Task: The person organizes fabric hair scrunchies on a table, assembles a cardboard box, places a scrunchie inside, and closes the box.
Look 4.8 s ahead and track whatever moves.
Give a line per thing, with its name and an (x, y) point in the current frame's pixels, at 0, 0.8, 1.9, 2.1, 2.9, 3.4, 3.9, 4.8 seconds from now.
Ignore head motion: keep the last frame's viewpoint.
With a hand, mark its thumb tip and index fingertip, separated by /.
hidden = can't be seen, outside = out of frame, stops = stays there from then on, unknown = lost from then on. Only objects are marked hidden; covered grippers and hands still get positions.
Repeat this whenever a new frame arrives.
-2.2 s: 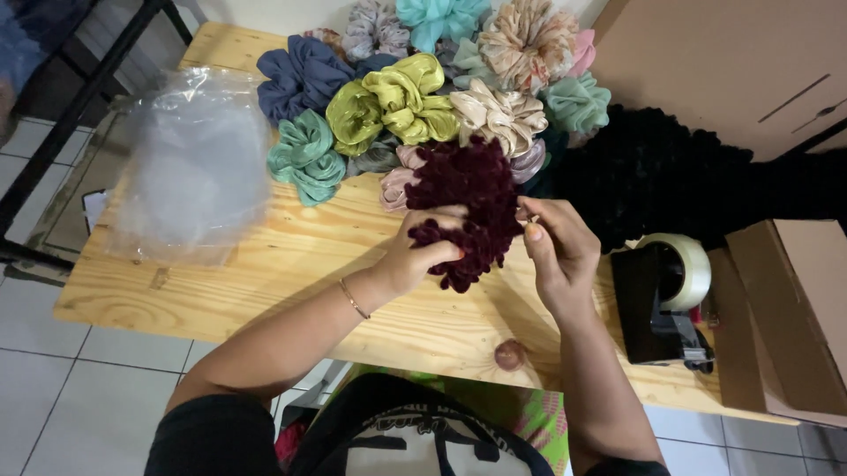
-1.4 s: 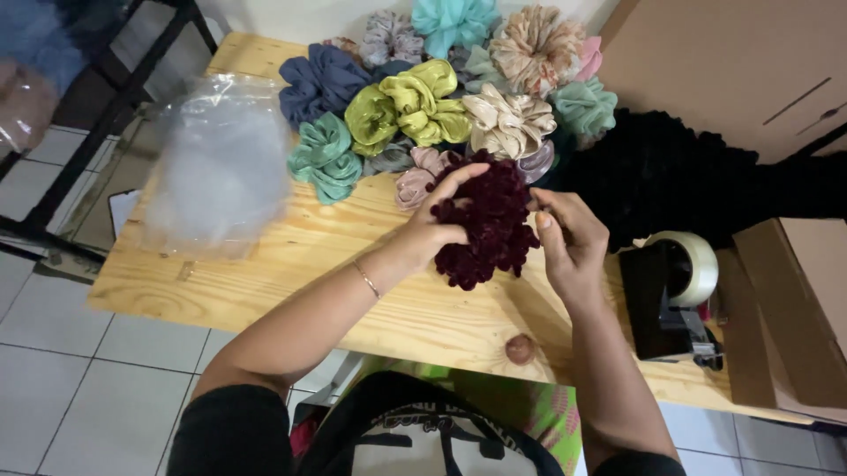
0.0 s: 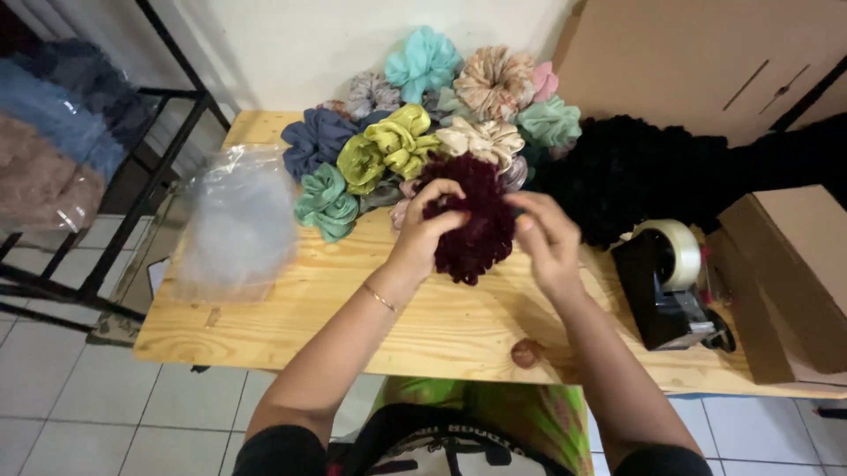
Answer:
burgundy velvet scrunchie: (470, 216) (469, 224) (470, 221) (472, 219) (476, 227) stops
left hand: (473, 215)/(465, 192) (459, 239)/(461, 195) (467, 239)/(461, 194) (466, 246)/(462, 179) (480, 245)/(475, 176) (456, 217)/(479, 179) (479, 240)/(468, 201) (465, 217)/(473, 183)
right hand: (524, 215)/(510, 197) (483, 242)/(472, 219) (512, 218)/(495, 202) (483, 239)/(471, 221) (519, 215)/(496, 198) (486, 250)/(465, 242) (498, 230)/(487, 226) (496, 271)/(479, 260)

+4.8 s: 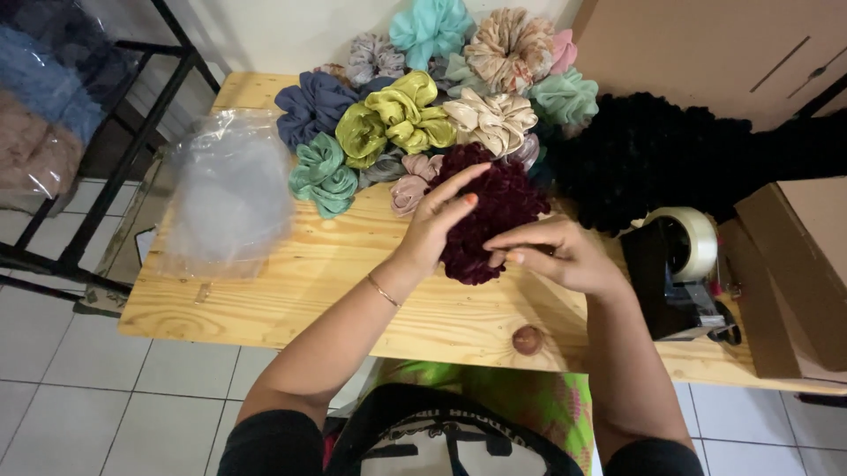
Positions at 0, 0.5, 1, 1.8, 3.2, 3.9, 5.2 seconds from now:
small black thread snips: (532, 247) (530, 202) (516, 244) (537, 225) (534, 221) (541, 222) hidden
left hand: (475, 197)/(485, 160) (504, 233)/(474, 143) (465, 188)/(466, 142) (482, 228)/(477, 152) (473, 233)/(470, 152) (469, 227)/(472, 164) (479, 217)/(468, 164)
right hand: (506, 257)/(487, 244) (517, 215)/(516, 174) (489, 249)/(490, 234) (516, 221)/(506, 195) (515, 214)/(510, 190) (514, 219)/(526, 172) (511, 212)/(498, 182)

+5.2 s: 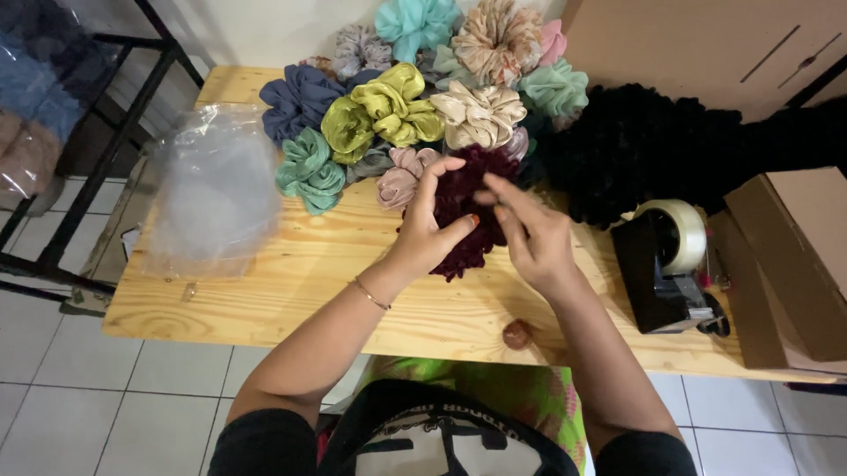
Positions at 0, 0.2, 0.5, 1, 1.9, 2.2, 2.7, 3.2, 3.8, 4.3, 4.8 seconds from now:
burgundy velvet scrunchie: (466, 209) (464, 207) (466, 204) (467, 201) (437, 198) (454, 227) (476, 216) (443, 212) (430, 199) (430, 199) (427, 184)
small black thread snips: hidden hidden hidden (519, 215) (517, 205) (541, 207) stops
foldable cardboard mailer box: (696, 50) (696, 50) (696, 50) (696, 50) (696, 50) (696, 50) (696, 50) (696, 50) outside outside outside
left hand: (466, 213)/(454, 159) (462, 205)/(441, 152) (459, 208)/(428, 132) (456, 200)/(424, 135) (410, 167)/(415, 167) (412, 168)/(440, 160) (486, 215)/(470, 176) (437, 170)/(444, 156) (420, 167)/(427, 160) (414, 167)/(420, 160) (415, 144)/(429, 129)
right hand: (498, 207)/(484, 178) (517, 205)/(492, 177) (516, 205)/(495, 190) (505, 213)/(486, 189) (509, 213)/(514, 199) (472, 252)/(489, 175) (517, 189)/(520, 151) outside outside outside unknown

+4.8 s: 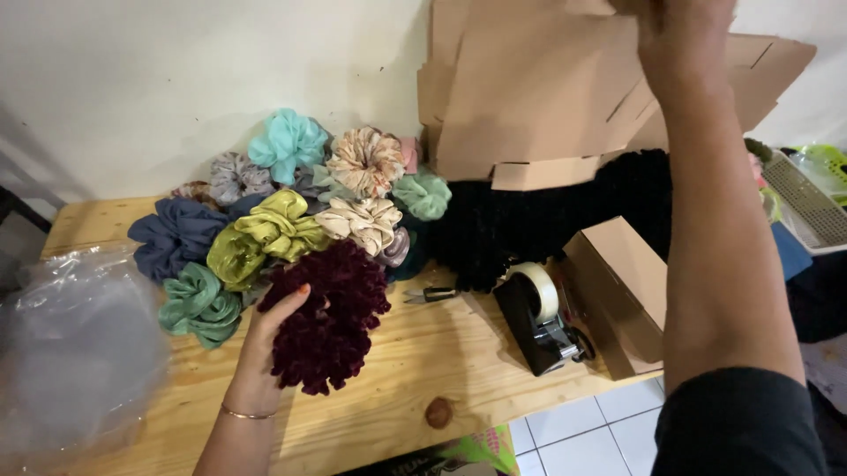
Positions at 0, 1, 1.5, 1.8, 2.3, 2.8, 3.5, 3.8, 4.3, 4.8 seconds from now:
burgundy velvet scrunchie: (327, 315) (231, 239) (98, 433) outside outside (293, 413) (391, 375) (402, 375) (394, 385) (399, 379)
foldable cardboard mailer box: (557, 108) (630, 135) (375, 404) (359, 420) (381, 396) (391, 406) (380, 392) stops
left hand: (309, 284)/(320, 262) (213, 223)/(211, 225) (43, 449)/(33, 427) outside outside (263, 421)/(260, 383) (336, 418)/(343, 358) (389, 450)/(400, 362) (362, 431)/(395, 366) (375, 437)/(391, 369)

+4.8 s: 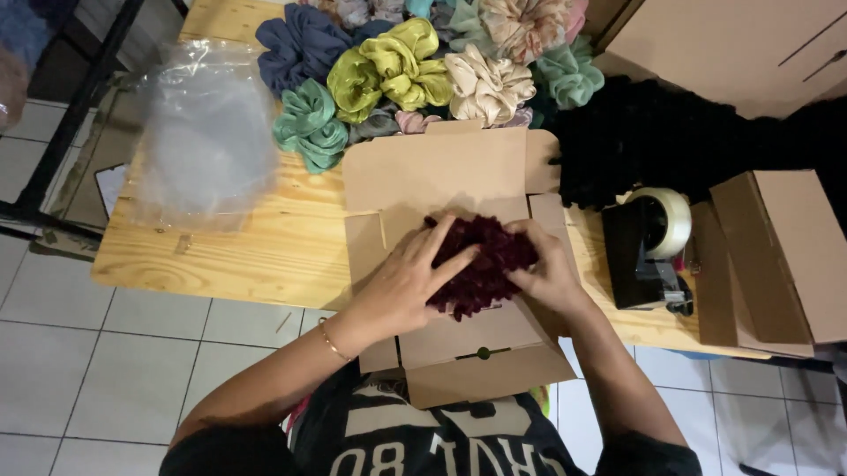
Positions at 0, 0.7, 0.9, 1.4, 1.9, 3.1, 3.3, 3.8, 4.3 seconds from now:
burgundy velvet scrunchie: (474, 264) (460, 272) (458, 271) (475, 269) (483, 277) (490, 260) (481, 272) (452, 290) (452, 290)
foldable cardboard mailer box: (455, 264) (455, 264) (455, 264) (454, 265) (461, 246) (457, 245) stops
left hand: (442, 304)/(479, 247) (478, 327)/(500, 255) (467, 314)/(493, 251) (463, 313)/(488, 253) (470, 318)/(493, 264) (468, 265)/(487, 252) (445, 266)/(467, 236) (344, 365)/(367, 337) (388, 338)/(408, 320)
right hand: (500, 274)/(502, 234) (485, 281)/(477, 234) (490, 271)/(483, 223) (563, 362)/(547, 322) (552, 320)/(548, 301) (529, 301)/(544, 248) (529, 311)/(539, 263) (540, 351)/(535, 337) (540, 353)/(532, 344)

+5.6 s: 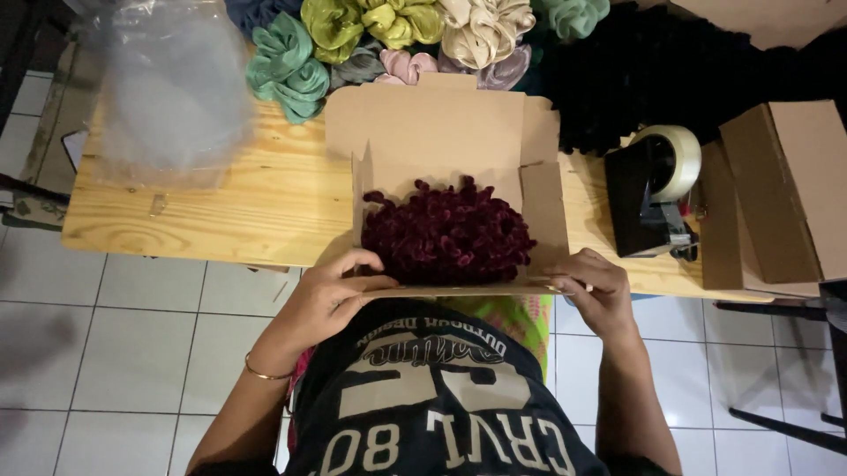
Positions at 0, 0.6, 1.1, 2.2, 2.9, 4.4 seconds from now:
burgundy velvet scrunchie: (447, 234) (447, 237) (438, 207) (444, 201) stops
left hand: (372, 287)/(394, 284) (378, 289)/(400, 284) (386, 290)/(388, 298) (385, 267)/(369, 303) (438, 305)/(422, 269) (434, 290)/(440, 294)
right hand: (548, 277)/(545, 274) (518, 276)/(501, 280) (517, 240)/(486, 228) (548, 258)/(560, 218) (498, 288)/(507, 254) (554, 193)/(559, 172)

